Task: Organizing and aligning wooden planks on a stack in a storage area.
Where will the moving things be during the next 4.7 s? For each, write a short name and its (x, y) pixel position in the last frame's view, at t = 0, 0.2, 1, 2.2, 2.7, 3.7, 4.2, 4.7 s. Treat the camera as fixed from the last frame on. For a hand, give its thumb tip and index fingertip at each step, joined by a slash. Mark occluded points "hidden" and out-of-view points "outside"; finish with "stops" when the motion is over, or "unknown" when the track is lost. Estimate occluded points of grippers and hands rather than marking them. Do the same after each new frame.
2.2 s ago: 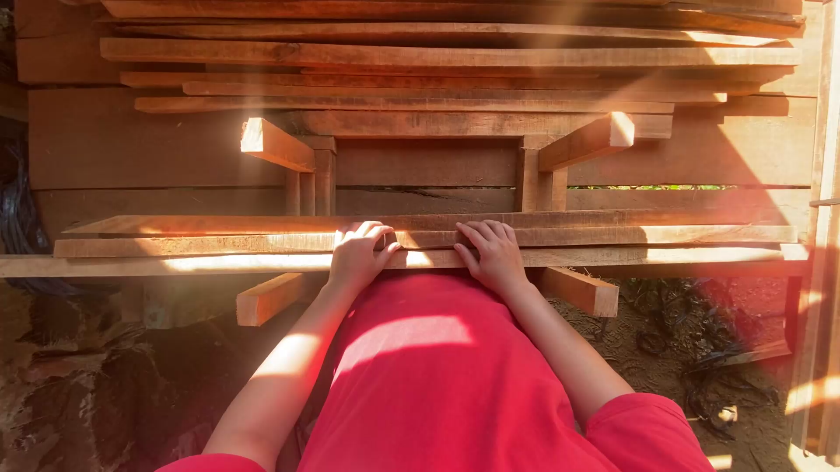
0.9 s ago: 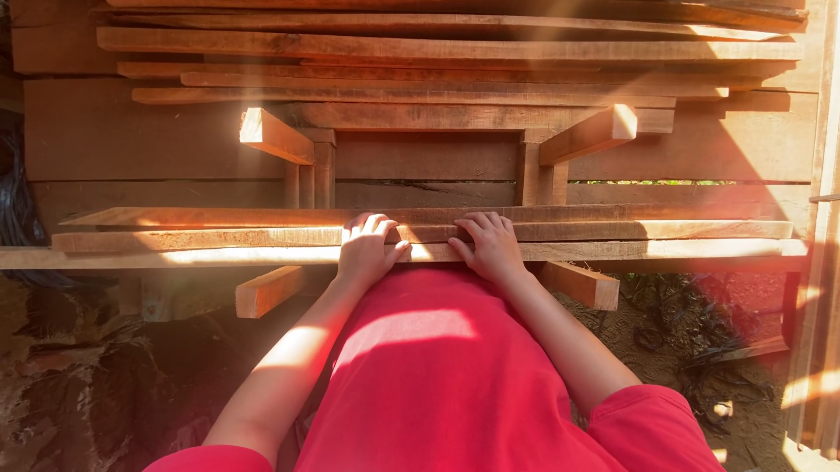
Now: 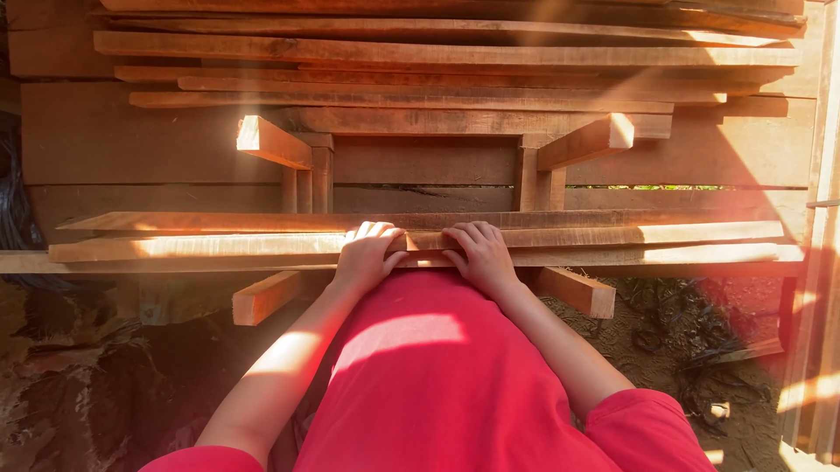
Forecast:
long rough-sawn wooden plank: (420, 241) (420, 242) (418, 238) (419, 255) (422, 259) (429, 260) stops
long light-brown wooden plank: (444, 55) (444, 55) (444, 55) (444, 55) (444, 55) (444, 55) (430, 71) (421, 90)
left hand: (405, 254)/(401, 231) (403, 257)/(399, 234) (401, 248)/(398, 229) (413, 266)/(410, 243) (400, 274)/(400, 250) (374, 118)/(364, 99) (356, 94)/(350, 57) (356, 114)/(350, 80)
right hand: (445, 253)/(446, 230) (444, 254)/(445, 231) (443, 252)/(447, 230) (437, 264)/(439, 242) (451, 275)/(445, 248) (463, 105)/(478, 92) (468, 92)/(478, 59) (475, 106)/(476, 73)

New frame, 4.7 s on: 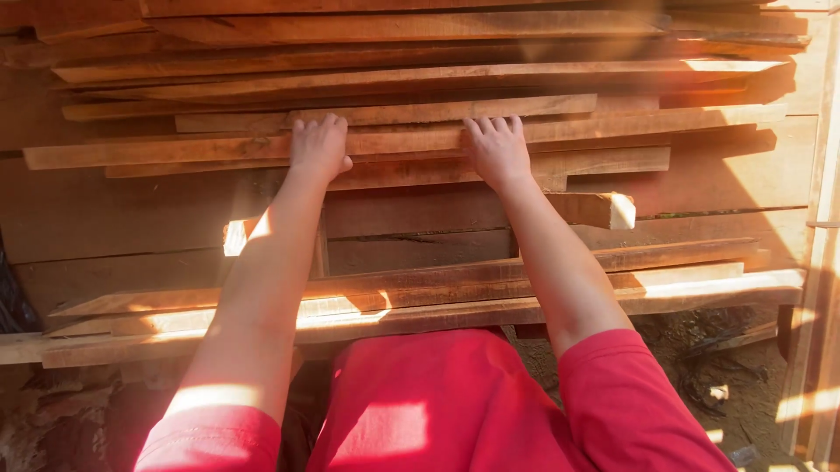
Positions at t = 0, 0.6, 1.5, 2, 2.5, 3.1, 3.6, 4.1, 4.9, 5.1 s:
long light-brown wooden plank: (413, 139) (426, 222) (433, 250) (433, 252) (433, 270) (428, 288) (430, 302) (425, 300) (410, 304) (407, 288)
left hand: (346, 162)/(339, 129) (344, 245)/(331, 206) (355, 262)/(352, 239) (378, 256)/(366, 245) (380, 287)/(368, 261) (378, 298)/(373, 292) (384, 312)/(382, 295) (379, 300)/(383, 278) (385, 320)/(383, 292) (383, 301)/(382, 271)
right hand: (470, 151)/(470, 121) (521, 222)/(530, 188) (465, 263)/(466, 239) (453, 253)/(463, 237) (459, 280)/(472, 262) (448, 295)/(464, 292) (453, 307)/(460, 293) (439, 300)/(440, 289) (447, 319)/(442, 293) (447, 298)/(442, 272)

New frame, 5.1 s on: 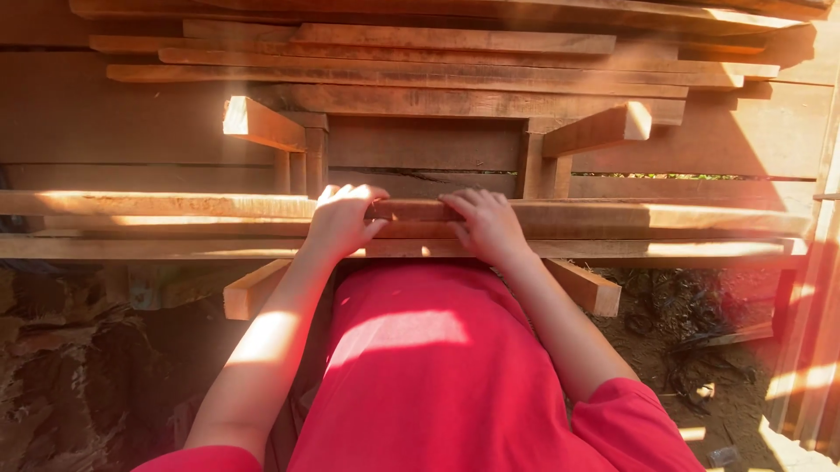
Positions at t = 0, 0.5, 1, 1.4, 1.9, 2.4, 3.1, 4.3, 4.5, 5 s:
long light-brown wooden plank: (409, 210) (412, 201) (418, 200) (419, 197) (421, 205) (420, 206) (414, 240) (420, 229) (413, 219) (421, 209)
left hand: (384, 226)/(385, 195) (393, 213)/(391, 191) (392, 207)/(387, 190) (397, 210)/(388, 190) (405, 216)/(400, 194) (405, 216)/(405, 196) (398, 256)/(403, 228) (389, 233)/(389, 220) (389, 216)/(391, 212) (394, 222)/(395, 195)
right hand: (449, 226)/(446, 199) (440, 212)/(443, 189) (442, 206)/(450, 191) (438, 204)/(455, 190) (437, 217)/(444, 194) (437, 217)/(441, 196) (431, 251)/(435, 231) (438, 231)/(443, 221) (437, 219)/(434, 211) (441, 225)/(438, 199)

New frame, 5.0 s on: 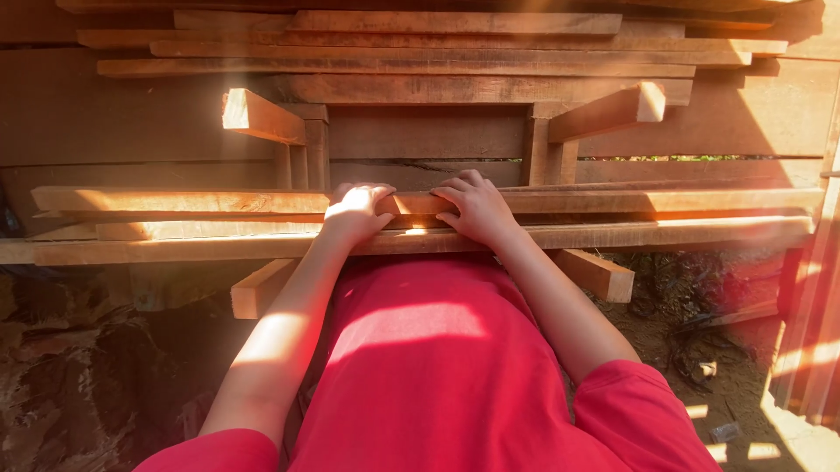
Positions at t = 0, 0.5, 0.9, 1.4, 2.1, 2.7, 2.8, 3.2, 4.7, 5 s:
long rough-sawn wooden plank: (420, 243) (420, 243) (420, 243) (420, 243) (420, 243) (425, 236) (421, 233) (419, 225) (417, 217) (415, 218)
left hand: (392, 217)/(392, 190) (396, 218)/(392, 194) (391, 215)/(387, 190) (392, 218)/(387, 193) (391, 219)/(386, 193) (379, 252)/(382, 227) (379, 246)/(382, 219) (376, 233)/(375, 207) (385, 220)/(365, 183) (388, 217)/(366, 182)
right hand: (440, 218)/(437, 192) (441, 213)/(439, 190) (440, 212)/(438, 189) (440, 212)/(437, 189) (439, 213)/(436, 189) (474, 248)/(470, 221) (474, 244)/(469, 213) (469, 233)/(466, 204) (453, 222)/(448, 212) (458, 207)/(460, 198)

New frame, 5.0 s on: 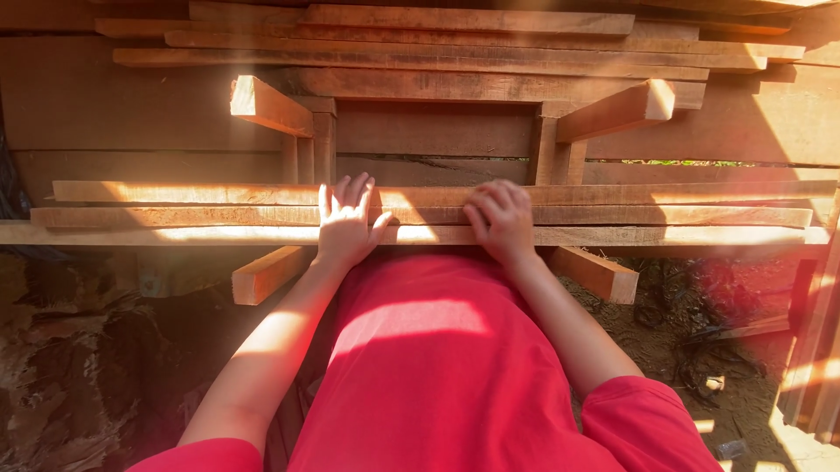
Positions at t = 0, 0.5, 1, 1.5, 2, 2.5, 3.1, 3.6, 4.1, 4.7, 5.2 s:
long light-brown wooden plank: (430, 197) (431, 195) (430, 197) (430, 199) (426, 194) (425, 195) (420, 192) (415, 193) (412, 195) (422, 193) (426, 198)
left hand: (392, 214)/(372, 178) (395, 204)/(384, 184) (398, 204)/(384, 188) (401, 205)/(390, 189) (398, 201)/(388, 189) (392, 232)/(388, 250) (396, 206)/(394, 221) (395, 213)/(393, 224) (385, 211)/(393, 215) (416, 254)/(400, 183) (391, 240)/(400, 183)
right hand: (463, 206)/(466, 197) (471, 181)/(488, 189) (450, 191)/(464, 187) (439, 223)/(453, 186) (440, 202)/(460, 189) (420, 202)/(449, 197) (418, 216)/(440, 196) (416, 214)/(440, 196) (416, 216)/(439, 199) (418, 213)/(437, 179) (454, 250)/(441, 179)

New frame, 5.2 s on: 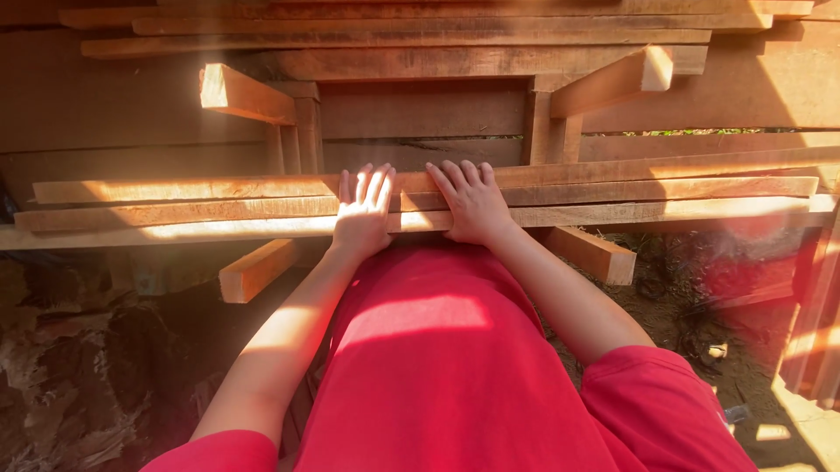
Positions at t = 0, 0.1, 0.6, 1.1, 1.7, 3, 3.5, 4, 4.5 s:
left hand: (386, 230)/(391, 171) (387, 227)/(391, 170) (382, 226)/(390, 165) (386, 235)/(390, 170) (382, 255)/(378, 207) (499, 211)/(491, 194) (771, 248)/(789, 221) (699, 205)/(699, 164) (644, 218)/(658, 163)
right hand: (450, 237)/(433, 165) (450, 234)/(434, 164) (452, 235)/(439, 161) (452, 237)/(453, 186) (448, 246)/(463, 195) (535, 282)/(538, 233) (739, 193)/(746, 168) (713, 205)/(746, 178) (740, 211)/(753, 191)

